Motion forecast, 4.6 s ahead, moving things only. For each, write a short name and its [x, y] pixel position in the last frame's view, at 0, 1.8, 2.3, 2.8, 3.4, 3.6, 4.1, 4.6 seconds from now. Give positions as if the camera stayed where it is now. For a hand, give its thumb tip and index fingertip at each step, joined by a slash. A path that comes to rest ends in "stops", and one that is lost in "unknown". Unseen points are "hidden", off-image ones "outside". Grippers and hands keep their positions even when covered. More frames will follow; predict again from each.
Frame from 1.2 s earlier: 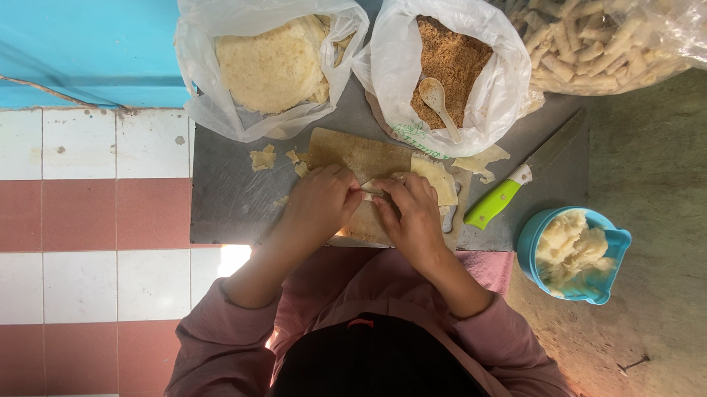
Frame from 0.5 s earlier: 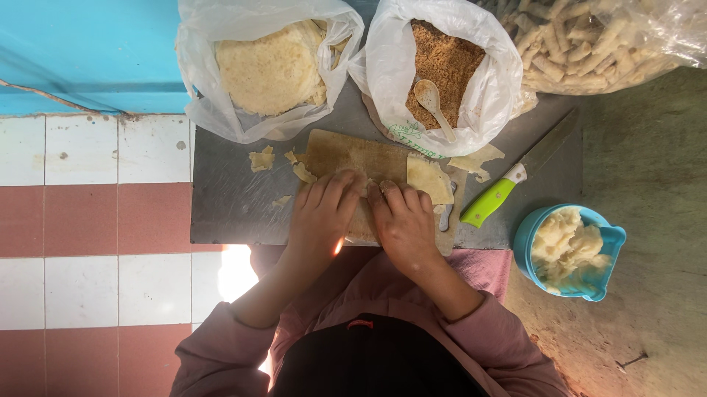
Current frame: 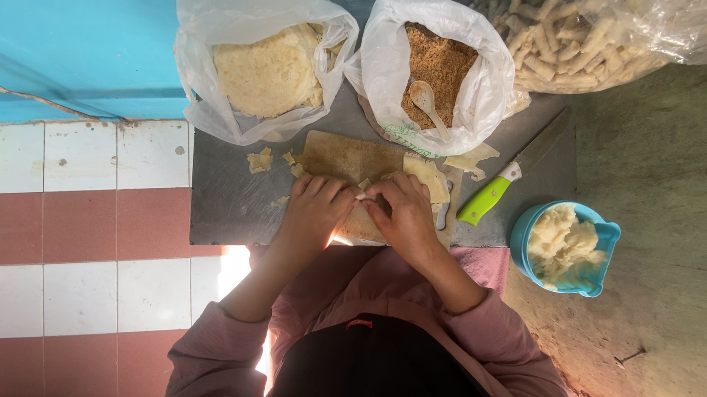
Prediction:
pale square pastry wrapper: [428, 178] [428, 178] [413, 164] [410, 191] [396, 198] [389, 205] [404, 197] [397, 215]
left hand: [353, 205]/[357, 191] [307, 175]/[280, 144] [349, 204]/[346, 187] [403, 214]/[402, 191] [387, 224]/[390, 216] [381, 220]/[384, 209] [393, 227]/[396, 218] [358, 213]/[363, 211]
right hand: [367, 206]/[372, 192] [649, 89]/[664, 92] [416, 183]/[420, 179] [423, 199]/[420, 184] [407, 222]/[404, 215] [399, 221]/[397, 211] [406, 220]/[405, 211] [448, 205]/[440, 205]

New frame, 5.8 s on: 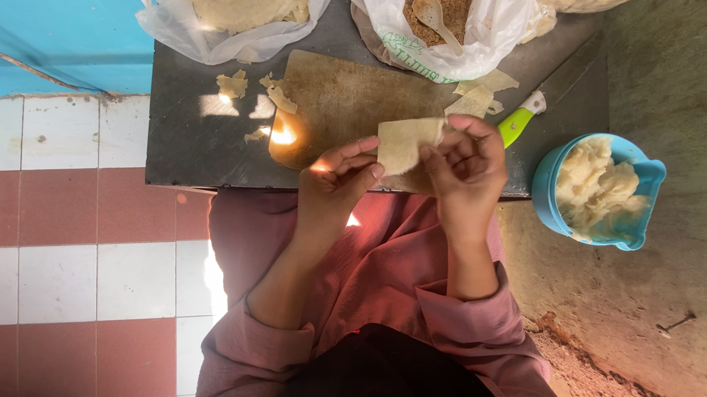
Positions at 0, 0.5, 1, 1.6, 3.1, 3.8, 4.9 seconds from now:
pale square pastry wrapper: [407, 143] [404, 166] [388, 167] [383, 159] [390, 167] [366, 150] [379, 126]
thin folded pastry wrapper: hidden hidden hidden hidden [428, 154] [487, 110] [487, 110]
left hand: [377, 171]/[374, 141] [385, 176]/[384, 158] [377, 169]/[379, 157] [363, 167]/[373, 158] [361, 170]/[362, 165] [367, 159]/[349, 133] [227, 80]/[225, 73]
right hand: [426, 151]/[453, 127] [424, 153]/[422, 146] [399, 169]/[405, 150] [395, 181]/[398, 166] [459, 145]/[448, 144] [428, 156]/[429, 139] [387, 124]/[382, 84]

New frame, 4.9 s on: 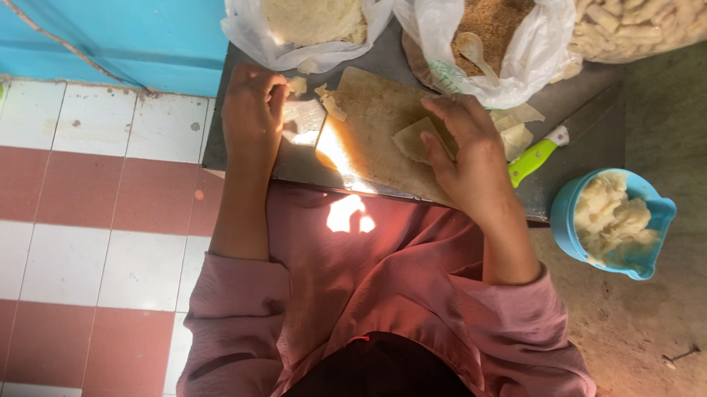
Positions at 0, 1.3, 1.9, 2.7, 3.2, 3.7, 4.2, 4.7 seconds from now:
torn pastry scrap: [294, 85] [414, 176] [416, 153] hidden hidden hidden [420, 162] [420, 162]
blue plastic bowl of paste: [612, 223] [612, 223] [612, 223] [612, 223] [594, 225] [617, 193] [589, 180] [595, 180]
left hand: [283, 85]/[282, 79] [402, 173]/[411, 148] [402, 142]/[412, 131] [408, 190]/[421, 154] [416, 188]/[413, 157] [415, 162]/[413, 156] [411, 161]/[417, 148] [414, 159]/[410, 149]
right hand: [426, 140]/[428, 103] [424, 180]/[425, 181] [425, 155]/[428, 157] [623, 243]/[625, 214] [617, 245]/[598, 234] [587, 192]/[574, 175] [605, 193]/[596, 172] [636, 187]/[615, 175]

